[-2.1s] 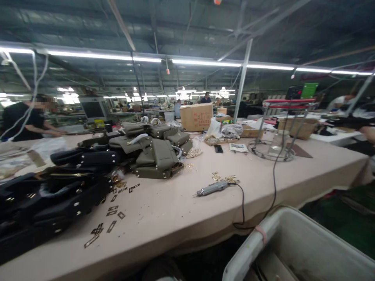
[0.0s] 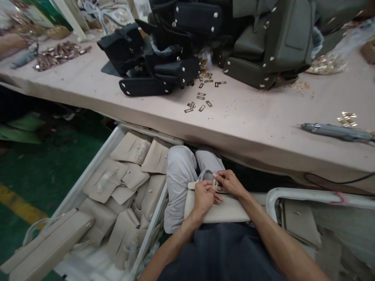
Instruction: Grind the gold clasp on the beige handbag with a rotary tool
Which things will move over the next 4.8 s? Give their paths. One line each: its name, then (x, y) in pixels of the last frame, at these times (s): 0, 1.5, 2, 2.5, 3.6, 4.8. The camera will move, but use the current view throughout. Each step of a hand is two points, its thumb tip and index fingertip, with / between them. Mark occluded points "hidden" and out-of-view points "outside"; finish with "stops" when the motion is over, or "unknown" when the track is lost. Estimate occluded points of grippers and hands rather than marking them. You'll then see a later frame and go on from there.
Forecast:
beige handbag: (216, 206) (220, 187) (217, 189) (215, 190) (217, 205) (218, 205)
gold rectangular clasp plate: hidden (209, 101) (209, 103) hidden (217, 180) (219, 180)
right hand: (213, 175)/(218, 184) (217, 106)/(217, 104) (211, 106)/(213, 101) unknown

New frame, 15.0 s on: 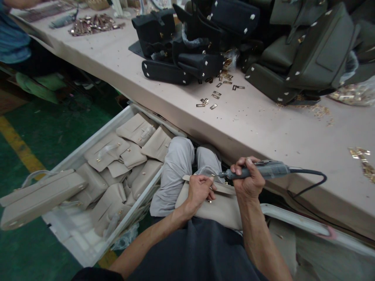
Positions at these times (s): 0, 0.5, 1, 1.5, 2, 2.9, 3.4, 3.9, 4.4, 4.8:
beige handbag: (212, 203) (212, 203) (212, 204) (211, 203) (209, 203) (214, 199) (217, 194) (219, 187) stops
gray corded rotary tool: (258, 171) (259, 172) (251, 169) (237, 168) (240, 169) (351, 145) (332, 124) (323, 122) stops
left hand: (216, 176)/(215, 185) (215, 178)/(215, 185) (217, 181)/(217, 187) (216, 182)/(217, 191) (216, 183)/(217, 191) (217, 182)/(217, 180) (221, 181)/(216, 179) (223, 179)/(217, 177) stops
right hand: (247, 162)/(251, 162) (248, 163)/(250, 164) (233, 161)/(235, 164) (216, 168)/(222, 169) (222, 162)/(224, 169) (344, 137)/(343, 142) (340, 111)/(339, 116) (331, 109)/(327, 115) (324, 112)/(327, 115) (324, 111)/(326, 116)

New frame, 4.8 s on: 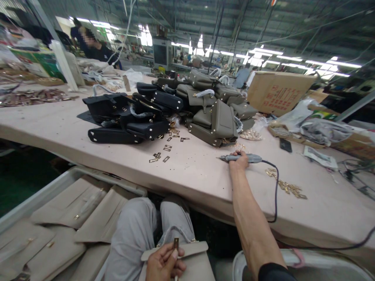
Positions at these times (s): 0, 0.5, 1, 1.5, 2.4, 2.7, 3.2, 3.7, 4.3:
beige handbag: (182, 263) (181, 265) (181, 266) (180, 267) (181, 267) outside outside outside outside
gray corded rotary tool: (243, 158) (244, 159) (244, 160) (244, 160) (245, 160) (250, 170) (210, 224) (198, 232) (184, 235)
left hand: (181, 248)/(180, 247) (181, 248)/(179, 246) (179, 250)/(180, 247) (180, 249)/(179, 246) (180, 248)/(179, 244) (180, 248)/(181, 245) (177, 246)/(181, 243) (177, 246)/(181, 243) (177, 255)/(180, 252)
right hand: (240, 151)/(242, 154) (241, 152)/(243, 155) (242, 152)/(243, 155) (241, 153)/(244, 155) (243, 153)/(245, 155) (248, 161)/(249, 163) (198, 216)/(202, 218) (183, 224)/(186, 230) (164, 241)/(173, 240)

